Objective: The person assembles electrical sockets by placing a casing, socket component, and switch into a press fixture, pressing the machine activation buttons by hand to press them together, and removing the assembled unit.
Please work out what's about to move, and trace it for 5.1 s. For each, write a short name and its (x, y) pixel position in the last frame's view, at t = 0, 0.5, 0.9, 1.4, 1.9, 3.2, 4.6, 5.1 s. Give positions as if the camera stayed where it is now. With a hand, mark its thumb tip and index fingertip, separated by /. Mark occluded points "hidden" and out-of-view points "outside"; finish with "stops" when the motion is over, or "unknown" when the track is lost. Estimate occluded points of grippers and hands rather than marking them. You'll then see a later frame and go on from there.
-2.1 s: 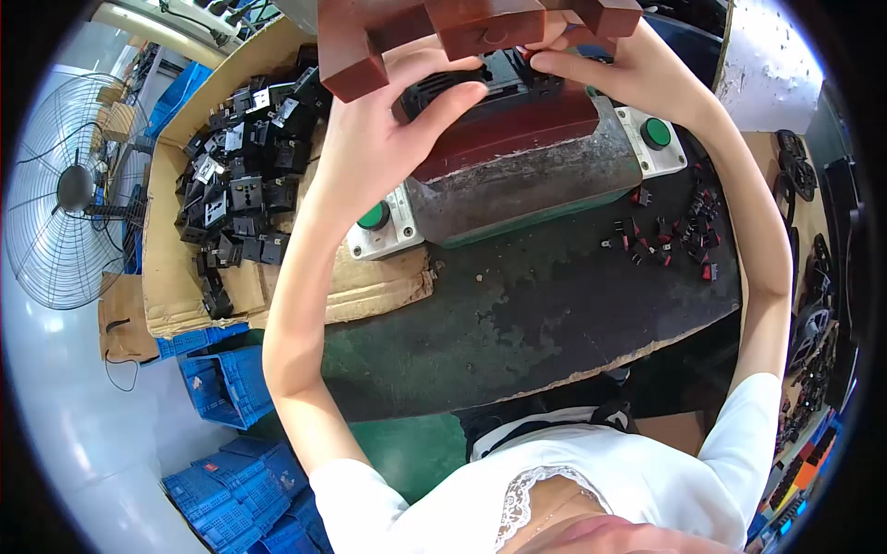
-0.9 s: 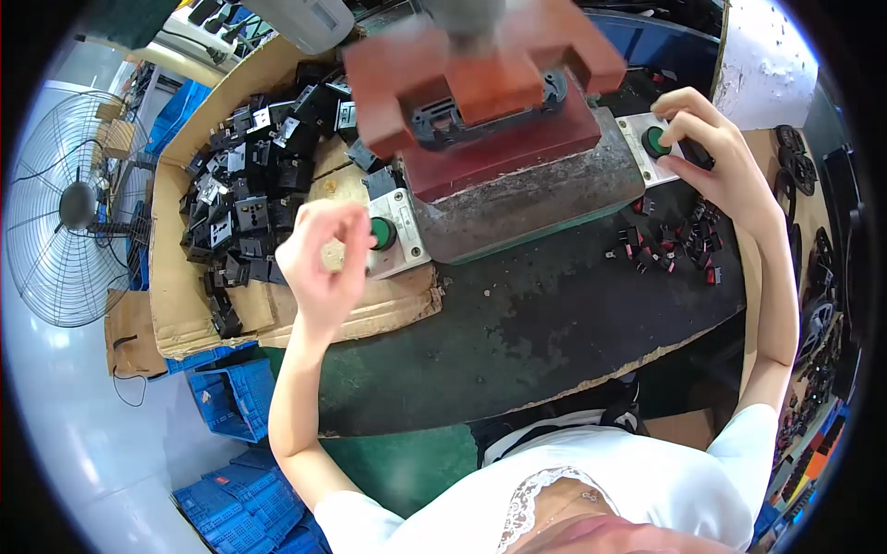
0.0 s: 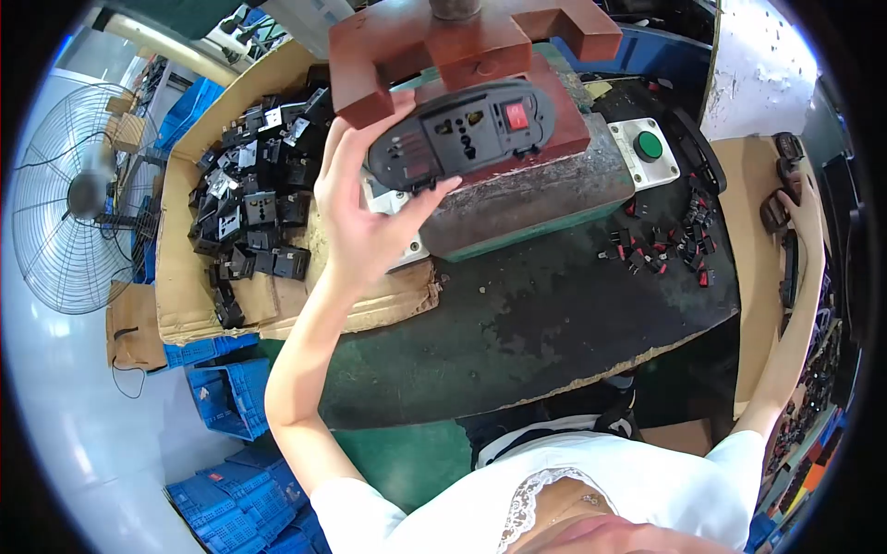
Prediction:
black oval casing: (460, 134) (363, 246) (218, 351) hidden hidden hidden hidden hidden
black oval casing: (776, 211) (709, 128) (481, 110) (494, 129) (470, 115) (467, 108) (487, 103) (489, 110)
black square socket module: (459, 133) (355, 252) (218, 357) hidden hidden hidden hidden hidden
black square socket module: hidden hidden hidden hidden hidden (209, 180) (479, 100) (485, 99)
red rocker switch: (516, 116) (404, 220) (215, 331) hidden hidden hidden hidden hidden
left hand: (444, 182)/(406, 109) (361, 287)/(296, 235) (241, 369)/(191, 368) (290, 335)/(295, 341) (222, 400)/(218, 397) (201, 192)/(203, 162) (480, 114)/(446, 50) (484, 127)/(469, 81)
right hand: (787, 190)/(790, 173) (697, 156)/(707, 88) (509, 148)/(439, 129) (517, 162)/(489, 124) (491, 147)/(483, 125) (718, 183)/(717, 174) (580, 61)/(559, 28) (529, 86)/(525, 62)

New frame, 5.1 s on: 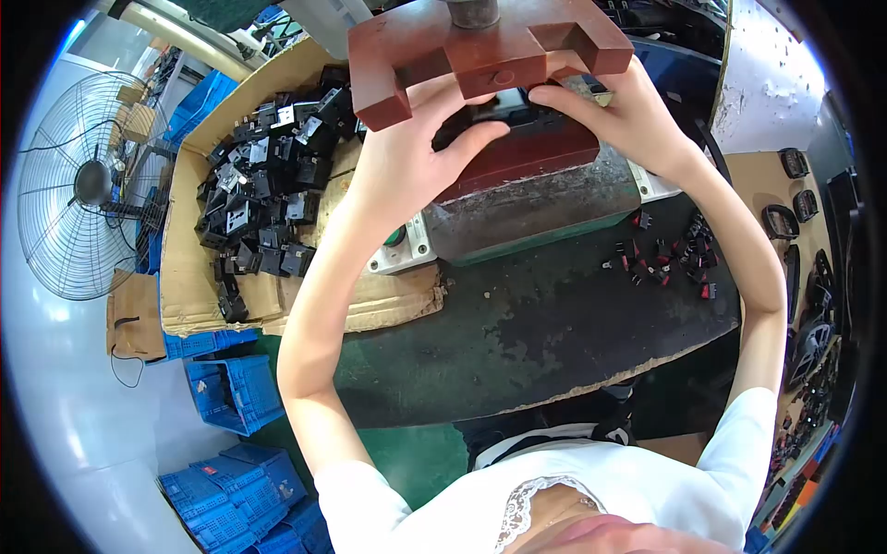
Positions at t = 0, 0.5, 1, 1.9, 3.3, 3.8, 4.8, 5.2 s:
black oval casing: (502, 118) (492, 116) (492, 116) (492, 116) (432, 182) (201, 371) hidden hidden
black oval casing: (780, 222) (780, 222) (780, 222) (780, 222) (779, 177) (668, 152) (484, 134) (450, 131)
black square socket module: (499, 107) (494, 109) (494, 109) (494, 109) (436, 182) hidden hidden hidden
black square socket module: hidden hidden hidden hidden hidden hidden (348, 132) (365, 125)
red rocker switch: hidden (537, 95) (537, 95) (536, 96) (487, 163) hidden hidden hidden
left hand: (497, 134)/(484, 89) (388, 191)/(386, 157) (389, 249)/(393, 236) (402, 178)/(386, 156) (424, 228)/(385, 150) (205, 378)/(202, 383) (230, 273)/(225, 261) (362, 142)/(361, 101)
right hand: (542, 96)/(539, 72) (544, 107)/(558, 89) (672, 168)/(669, 150) (662, 175)/(651, 138) (787, 166)/(789, 168) (676, 199)/(678, 170) (523, 170)/(531, 136) (525, 155)/(509, 105)

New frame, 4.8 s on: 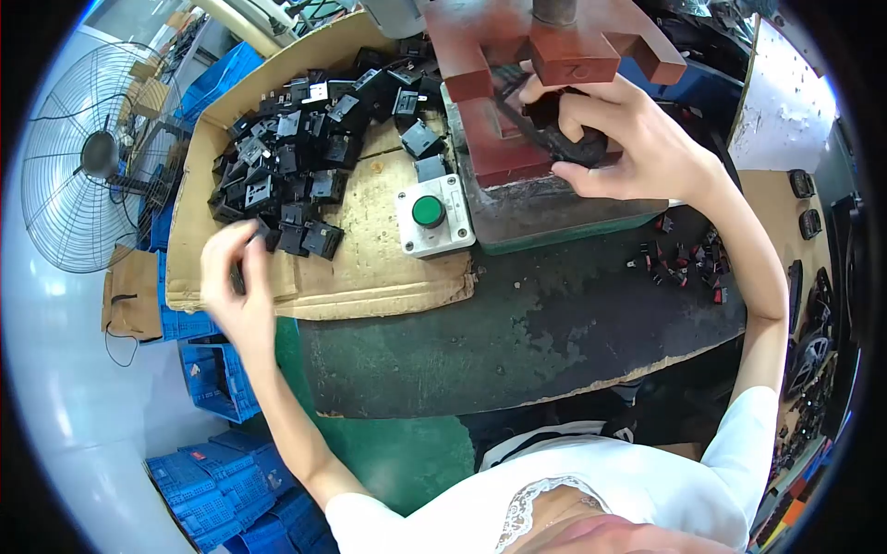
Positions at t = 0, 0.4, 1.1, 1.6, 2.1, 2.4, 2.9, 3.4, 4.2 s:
black oval casing: (552, 122) (518, 116) (555, 107) (540, 110) (539, 108) (553, 105) (546, 106) (548, 105) (541, 97)
black square socket module: (406, 105) (409, 106) (394, 74) (460, 108) (514, 94) (541, 98) (544, 97) (550, 97) (544, 91)
left hand: (253, 244)/(250, 230) (399, 124)/(402, 84) (395, 84)/(378, 57) (451, 117)/(449, 67) (528, 96)/(509, 57) (555, 123)/(527, 76) (544, 114)/(528, 77) (544, 117)/(543, 83) (521, 132)/(518, 71)
right hand: (573, 162)/(587, 131) (577, 148)/(565, 101) (572, 130)/(561, 65) (562, 136)/(542, 84) (541, 136)/(533, 72) (634, 155)/(630, 64) (754, 212)/(751, 177) (743, 230)/(739, 218) (662, 240)/(667, 221)

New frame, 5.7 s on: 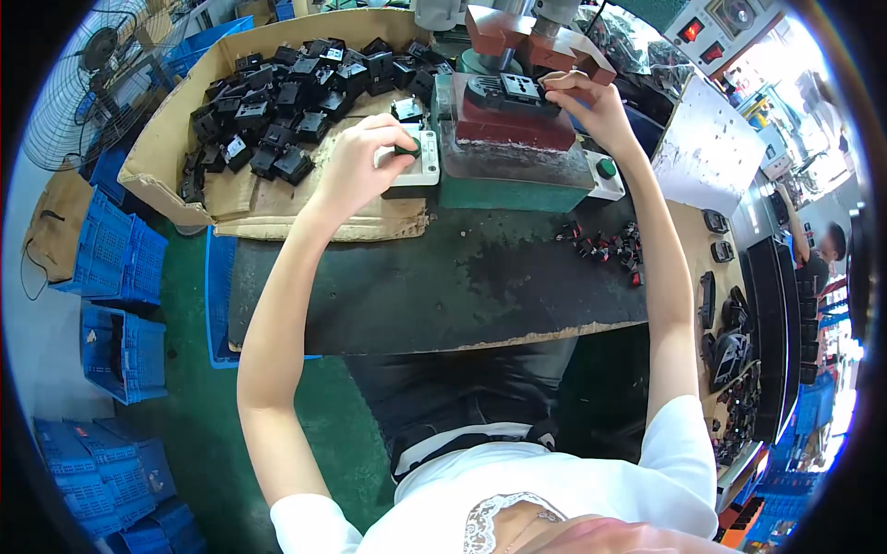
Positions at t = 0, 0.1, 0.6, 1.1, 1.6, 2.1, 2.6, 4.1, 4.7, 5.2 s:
black oval casing: (513, 96) (513, 96) (513, 96) (513, 96) (513, 96) (517, 90) (538, 144) (414, 245) hidden hidden
black oval casing: (722, 251) (722, 251) (722, 251) (722, 251) (722, 251) (722, 251) (722, 251) (707, 237) (541, 140) (513, 93)
black square socket module: (518, 87) (518, 87) (518, 87) (518, 87) (518, 87) (518, 90) (539, 143) (421, 250) hidden hidden
red rocker switch: (545, 91) (544, 91) (547, 94) (547, 94) (547, 94) (551, 95) (578, 148) (499, 230) hidden hidden
left hand: (405, 159)/(408, 149) (405, 159)/(408, 149) (413, 158)/(411, 143) (420, 160)/(412, 147) (424, 105)/(425, 91) (510, 113)/(509, 67) (518, 175)/(523, 105) (398, 303)/(350, 201) (188, 270)/(148, 253) (223, 159)/(222, 134)
right hand: (551, 98)/(546, 88) (551, 98)/(545, 88) (613, 161)/(616, 160) (607, 173)/(617, 172) (615, 150)/(615, 137) (736, 194)/(741, 188) (697, 210)/(709, 213) (708, 251)/(714, 247) (557, 170)/(562, 148) (517, 110)/(497, 84)

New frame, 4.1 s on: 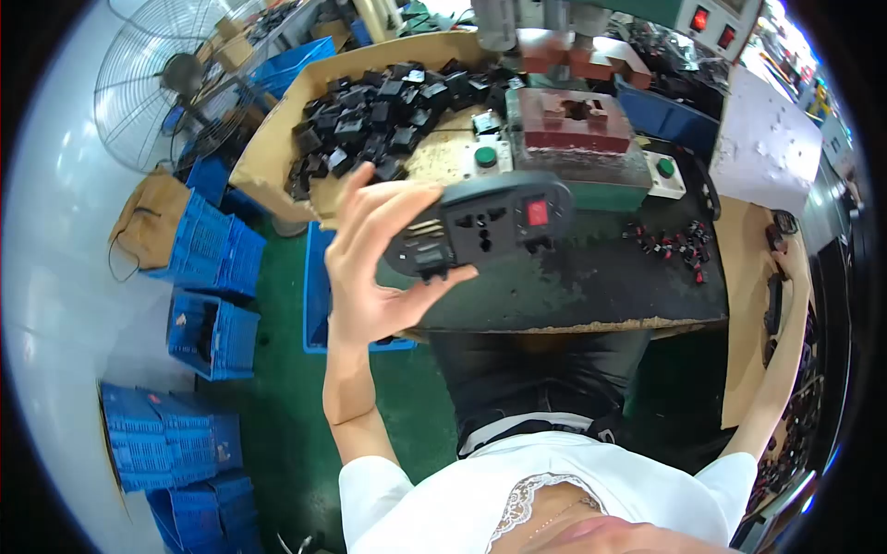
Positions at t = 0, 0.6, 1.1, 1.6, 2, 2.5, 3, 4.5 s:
black oval casing: (776, 238) (592, 144) (568, 103) stops
black square socket module: hidden hidden hidden hidden (427, 125) (542, 108) (563, 92) (580, 96)
red rocker switch: hidden hidden hidden hidden hidden hidden (692, 187) (600, 99)
left hand: (465, 269)/(427, 191) (294, 256)/(257, 241) (329, 166)/(326, 146) (378, 191)/(401, 148) (442, 130)/(427, 99) (558, 130)/(553, 96) (578, 106)/(572, 77) (565, 114)/(569, 93)
right hand: (777, 253)/(783, 249) (610, 169)/(610, 149) (573, 119)/(554, 97) (702, 161)/(695, 134) (750, 207)/(747, 198) (693, 234)/(692, 226) (696, 196)/(691, 186) (601, 105)/(597, 96)

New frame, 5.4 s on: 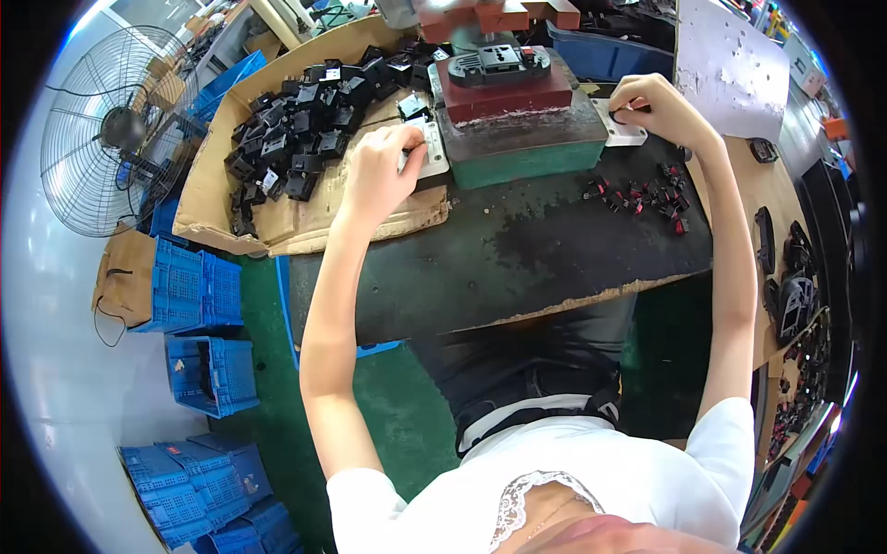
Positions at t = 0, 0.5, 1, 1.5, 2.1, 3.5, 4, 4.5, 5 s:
black oval casing: (499, 64) (499, 64) (499, 64) (497, 57) (528, 103) (302, 216) (239, 303) hidden hidden
black oval casing: (765, 240) (765, 240) (765, 240) (765, 240) (765, 240) (765, 240) (766, 258) (799, 146) (525, 64)
black square socket module: (499, 57) (499, 57) (499, 57) (498, 56) (528, 106) (308, 208) (241, 300) hidden hidden
red rocker switch: (528, 54) (528, 54) (528, 54) (533, 50) (564, 107) (334, 177) (242, 282) hidden hidden
left hand: (420, 148)/(417, 140) (428, 144)/(419, 142) (425, 130)/(418, 124) (497, 76)/(473, 42) (489, 123)/(492, 77) (324, 256)/(260, 209) (253, 317)/(218, 312) (226, 343)/(223, 342) (251, 250)/(248, 245)
right hand: (619, 112)/(618, 108) (625, 103)/(627, 99) (594, 92)/(606, 93) (593, 95)/(601, 95) (589, 85)/(565, 74) (753, 166)/(758, 161) (761, 228)/(760, 207) (732, 149)/(740, 110) (536, 86)/(557, 66)

